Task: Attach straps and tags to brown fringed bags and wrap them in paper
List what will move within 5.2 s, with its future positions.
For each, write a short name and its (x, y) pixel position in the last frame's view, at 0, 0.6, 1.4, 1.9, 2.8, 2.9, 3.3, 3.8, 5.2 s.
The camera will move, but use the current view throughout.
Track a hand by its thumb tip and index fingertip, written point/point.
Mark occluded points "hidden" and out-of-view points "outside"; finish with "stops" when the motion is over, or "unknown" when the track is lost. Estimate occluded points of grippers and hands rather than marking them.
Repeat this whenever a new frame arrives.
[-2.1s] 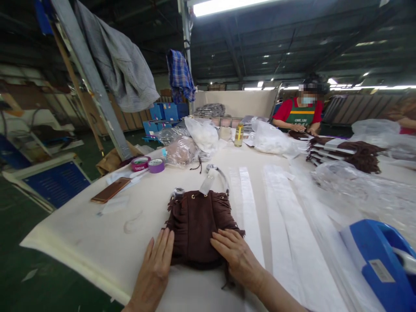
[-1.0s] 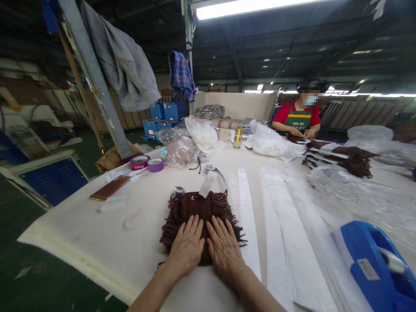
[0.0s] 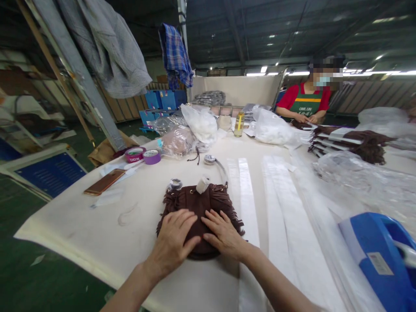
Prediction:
brown fringed bag: (200, 220) (198, 220) (199, 221) (198, 220) (196, 225) (198, 226) (196, 228) (197, 223) (196, 224)
left hand: (194, 230)/(195, 217) (184, 226)/(192, 220) (184, 223)/(190, 216) (190, 220)/(192, 213) (186, 246)/(194, 246) (186, 246)/(194, 245) (184, 250)/(191, 251) unknown
right hand: (204, 239)/(201, 221) (214, 228)/(208, 221) (214, 223)/(212, 224) (213, 224)/(211, 224) (220, 198)/(216, 192) (212, 188)/(209, 184) (203, 186)/(205, 189) (211, 187)/(210, 187) (203, 236)/(198, 221)

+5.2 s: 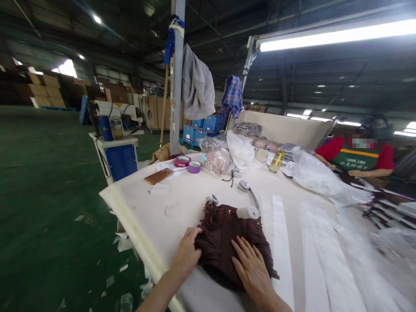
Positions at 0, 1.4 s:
left hand: (195, 250)/(204, 235) (222, 246)/(228, 232)
right hand: (236, 259)/(232, 242) (236, 287)/(235, 269)

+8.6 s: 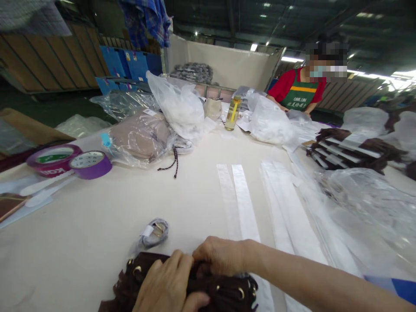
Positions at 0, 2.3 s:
brown fringed bag: (185, 290) (252, 297)
left hand: (190, 283)/(192, 267) (262, 242)/(249, 232)
right hand: (202, 279)/(195, 276) outside

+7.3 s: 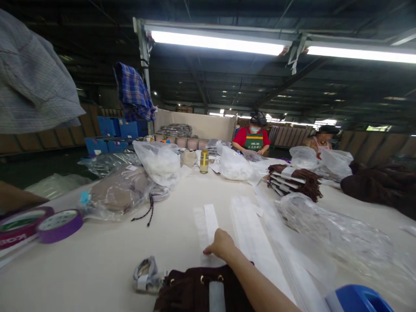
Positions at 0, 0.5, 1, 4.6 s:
narrow white paper strip: hidden (215, 235) outside outside

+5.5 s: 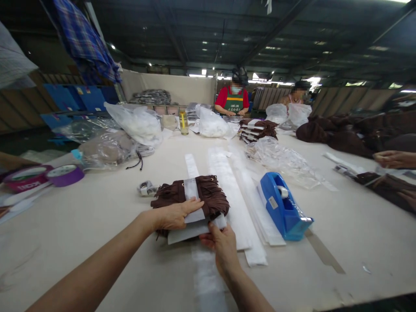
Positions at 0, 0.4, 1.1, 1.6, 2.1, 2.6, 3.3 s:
narrow white paper strip: (192, 199) (194, 206) (194, 209) (193, 209) (194, 208) (192, 200) (196, 206)
wide white paper sheet: (192, 231) (219, 223) (214, 226) (216, 229) (215, 227) hidden hidden
left hand: (177, 221)/(202, 204) (188, 241)/(201, 207) (180, 234)/(204, 209) (178, 231)/(203, 208) (176, 231)/(204, 209) (185, 230)/(204, 212) (182, 235)/(203, 211)
right hand: (210, 221)/(213, 222) (211, 219)/(212, 221) (227, 211)/(219, 204) (230, 213)/(225, 201) (229, 210)/(220, 204) (205, 232)/(196, 231) (211, 235)/(203, 236)

